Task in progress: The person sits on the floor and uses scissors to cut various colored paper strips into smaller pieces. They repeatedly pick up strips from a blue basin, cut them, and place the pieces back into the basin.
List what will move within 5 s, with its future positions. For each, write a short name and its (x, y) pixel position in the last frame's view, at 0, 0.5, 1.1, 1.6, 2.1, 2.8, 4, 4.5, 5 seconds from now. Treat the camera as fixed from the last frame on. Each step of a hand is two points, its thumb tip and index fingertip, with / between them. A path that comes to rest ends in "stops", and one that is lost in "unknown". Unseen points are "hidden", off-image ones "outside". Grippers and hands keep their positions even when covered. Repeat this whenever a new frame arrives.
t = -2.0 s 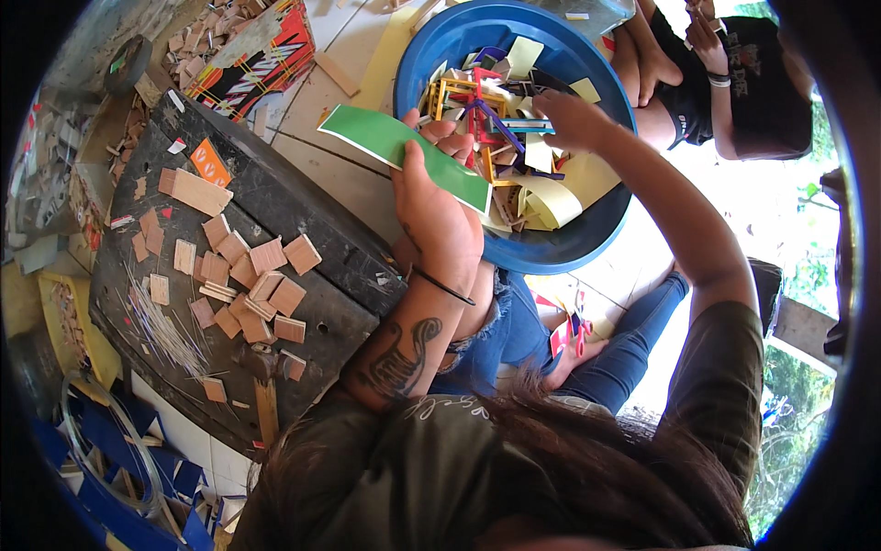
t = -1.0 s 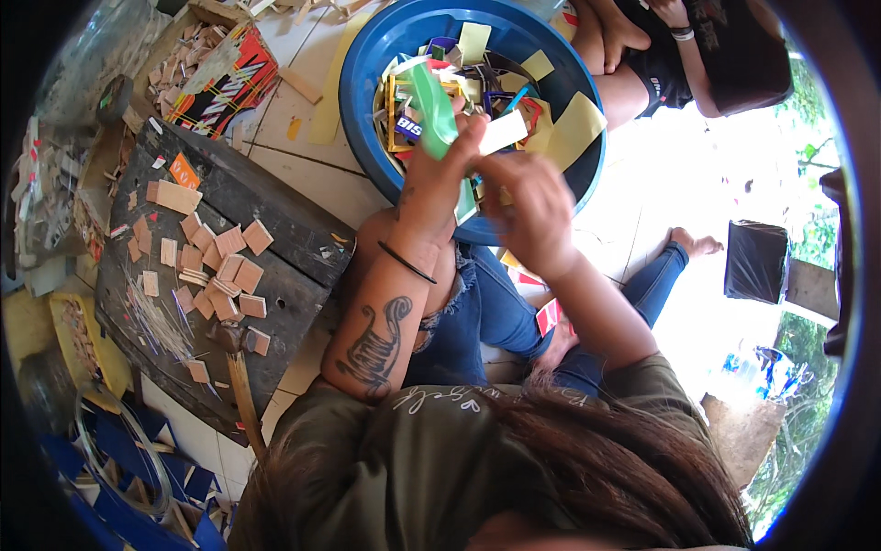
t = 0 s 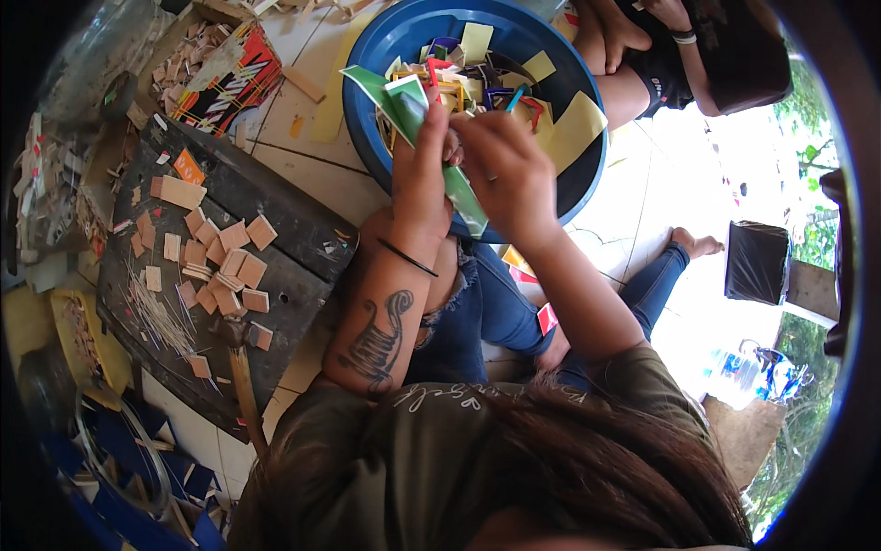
stack of green and purple paper strips: (413, 127) (392, 154) (394, 154) (444, 142) (405, 160) stops
dark purple paper strip: (462, 136) (395, 151) (399, 150) hidden hidden hidden hidden hidden hidden
long purple paper strip: hidden (444, 44) (486, 30) (475, 152) (418, 170) (415, 165) stops
left hand: (420, 102)/(447, 93) (370, 111)/(405, 108) (373, 112)/(410, 108) (452, 108)/(470, 110) (372, 114)/(412, 103) stops
right hand: (469, 159)/(457, 124) (466, 47)/(449, 30) (496, 21)/(495, 21) (487, 94)/(483, 91) (511, 72)/(515, 59) (492, 70)/(498, 60) (498, 75)/(502, 65) (486, 68)/(478, 48) (484, 66)/(480, 50)

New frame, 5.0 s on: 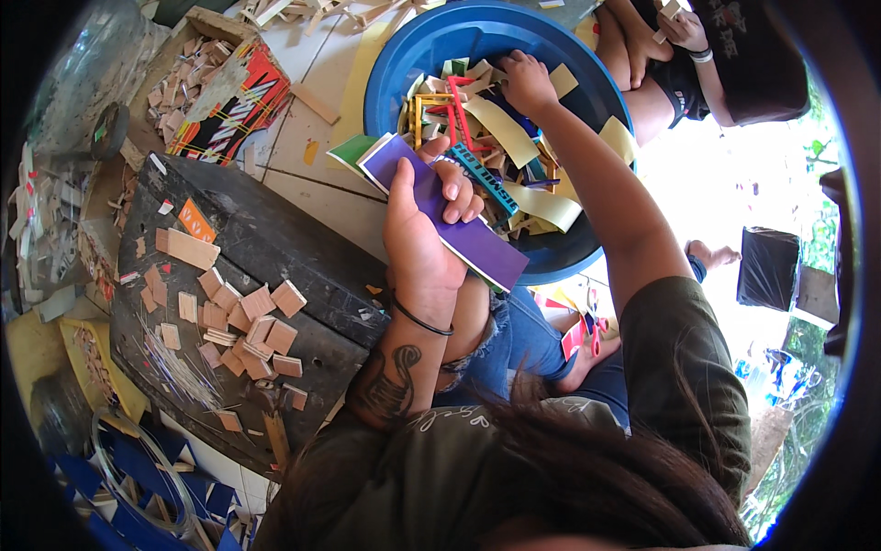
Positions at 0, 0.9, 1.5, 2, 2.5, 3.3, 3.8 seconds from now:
stack of green and purple paper strips: (435, 205) (455, 199) (375, 225) (358, 215) (358, 213) (355, 210) (371, 177)
long purple paper strip: (447, 214) (468, 213) (415, 228) (393, 218) (391, 215) (394, 215) hidden
short purple paper strip: hidden (562, 121) (371, 225) (352, 211) (350, 211) (352, 207) (371, 175)
left hand: (403, 157)/(448, 141) (441, 142)/(478, 136) (319, 206)/(360, 158) (309, 191)/(344, 151) (304, 190)/(339, 153) (312, 186)/(342, 151) (380, 143)/(404, 129)
right hand: (507, 80)/(502, 62) (576, 98)/(564, 90) (535, 213)/(536, 156) (562, 174)/(562, 116) (491, 206)/(493, 147) (517, 185)/(510, 175) (648, 144)/(624, 136)

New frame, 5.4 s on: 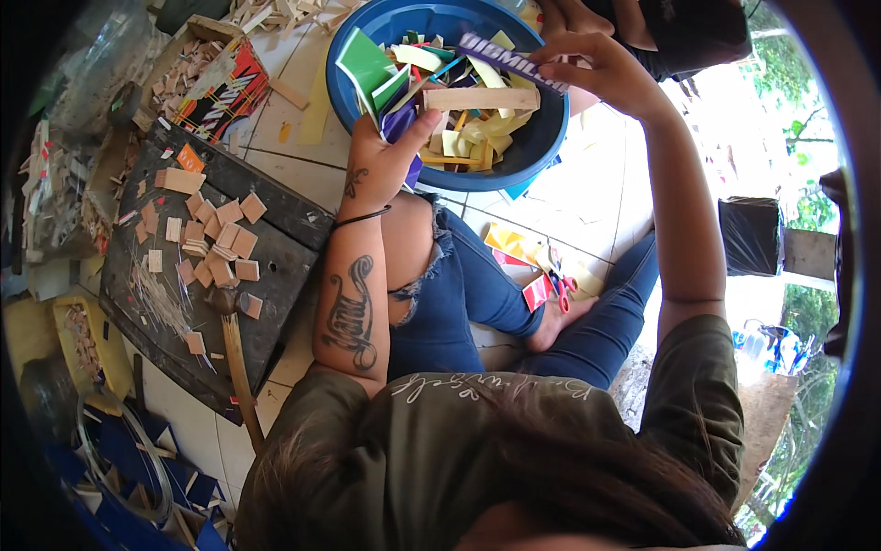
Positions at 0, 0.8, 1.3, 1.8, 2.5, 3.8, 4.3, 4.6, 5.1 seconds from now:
purple BISMILLAH wooden piece: (509, 61) (487, 66) (497, 73) (491, 74) (484, 84) (488, 91) (488, 91) (489, 101) (494, 106)
plain wooden bracket piece: (482, 99) (488, 105) (491, 113) (490, 110) (490, 111) (486, 114) (486, 114) (485, 122) (492, 130)
left hand: (437, 114)/(432, 91) (444, 120)/(432, 96) (444, 118)/(435, 94) (439, 117)/(428, 93) (444, 117)/(430, 98) (444, 118)/(420, 70) (443, 117)/(416, 70) (447, 124)/(421, 69) (457, 133)/(435, 73)
right hand: (546, 75)/(533, 64) (529, 59)/(504, 62) (522, 91)/(507, 64) (515, 102)/(507, 74) (517, 94)/(502, 78) (534, 89)/(510, 84) (533, 91)/(508, 83) (536, 105)/(511, 97) (541, 122)/(517, 106)

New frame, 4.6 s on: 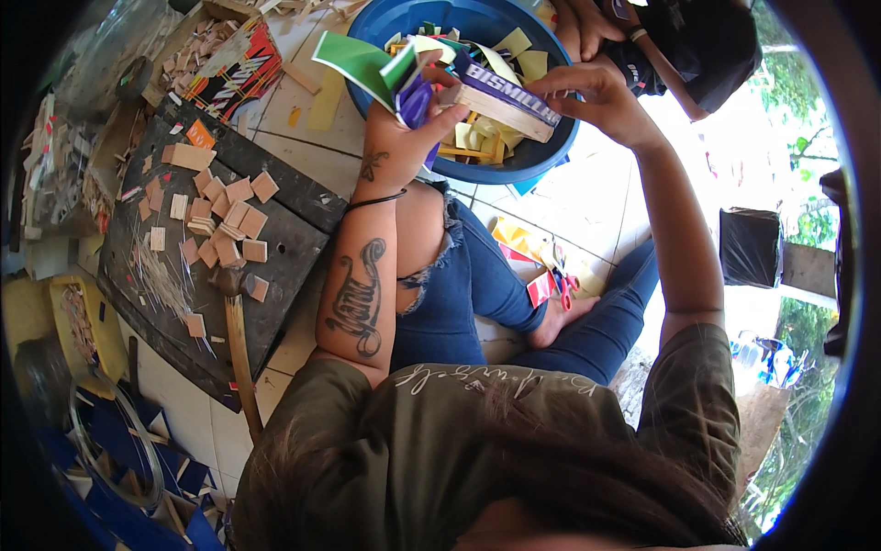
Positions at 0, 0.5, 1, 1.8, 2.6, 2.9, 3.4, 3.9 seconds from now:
purple BISMILLAH wooden piece: (509, 94) (516, 99) (516, 100) (520, 93) (573, 51) (582, 42) (595, 46) (600, 48)
left hand: (466, 114)/(443, 58) (475, 124)/(457, 62) (478, 124)/(460, 63) (477, 126)/(463, 70) (471, 117)/(454, 65) stops
right hand: (553, 101)/(530, 92) (557, 119)/(535, 102) (557, 120)/(538, 104) (564, 109)/(540, 89) (573, 60)/(566, 53) (572, 46)/(572, 43) (589, 49)/(582, 45) (593, 50)/(590, 45)

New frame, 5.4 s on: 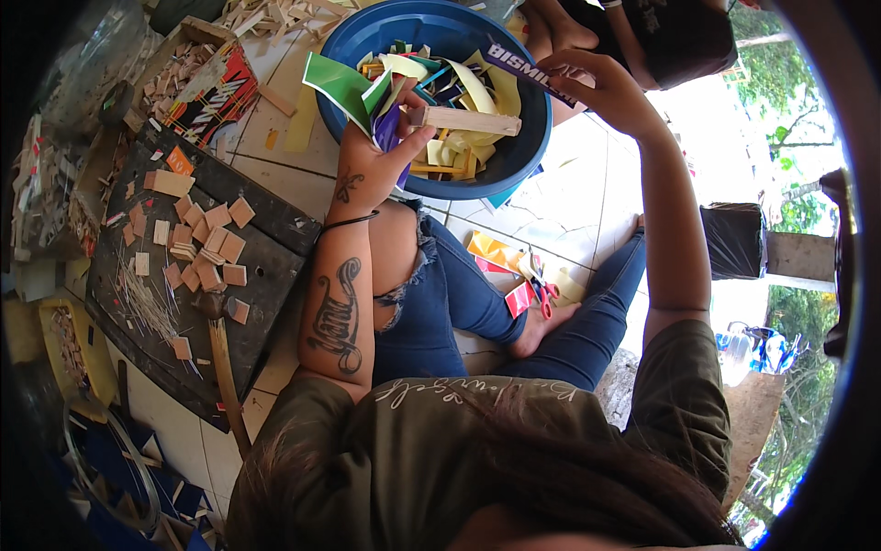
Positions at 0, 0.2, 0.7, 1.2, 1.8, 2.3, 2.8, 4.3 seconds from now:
stack of green and purple paper strips: (369, 106) (368, 106) (374, 104) (377, 117) (340, 126) (343, 120) (340, 119) (339, 109)
purple BISMILLAH wooden piece: (529, 72) (521, 88) (494, 114) (460, 148) (455, 139) (452, 48) (403, 72) (413, 79)
plain wooden bracket piece: (471, 121) (471, 119) (457, 83) (462, 95) (393, 94) (402, 96) stops
left hand: (429, 134)/(414, 86) (428, 130)/(412, 85) (433, 127)/(418, 102) (420, 112)/(422, 101) (371, 100)/(364, 98) (379, 100)/(369, 98) (385, 101)/(375, 94) (385, 99)/(378, 96)
right hand: (551, 78)/(537, 68) (539, 91)/(528, 81) (462, 97)/(446, 93) (474, 106)/(460, 85) (483, 147)/(483, 140) (486, 67)/(484, 56) (450, 81)/(445, 72) (460, 97)/(451, 83)

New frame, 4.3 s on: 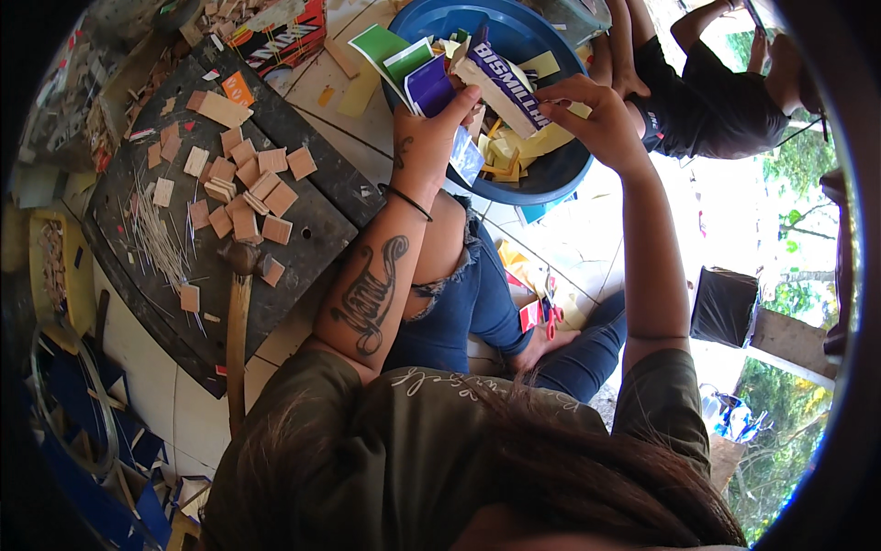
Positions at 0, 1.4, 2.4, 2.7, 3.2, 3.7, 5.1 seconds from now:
stack of green and purple paper strips: (424, 85) (363, 118) (380, 110) (421, 110) (563, 236) (597, 285) (593, 279)
plain wooden bracket piece: (493, 99) (392, 92) (411, 92) (466, 121) (595, 267) (606, 302) (590, 299)
plain wooden bracket piece: hidden hidden (524, 108) (585, 146) (607, 244) (622, 299) (605, 299)
left hand: (476, 91)/(466, 85) (367, 84)/(375, 91) (388, 79)/(394, 93) (451, 94)/(450, 89) (602, 245)/(598, 227) (622, 294)/(622, 279) (620, 302)/(624, 264)
right hand: (543, 112)/(537, 96) (463, 128)/(478, 124) (555, 132)/(544, 129) (596, 194)/(592, 179) (608, 299)/(609, 285) (603, 334)/(601, 329) (588, 318)/(581, 309)

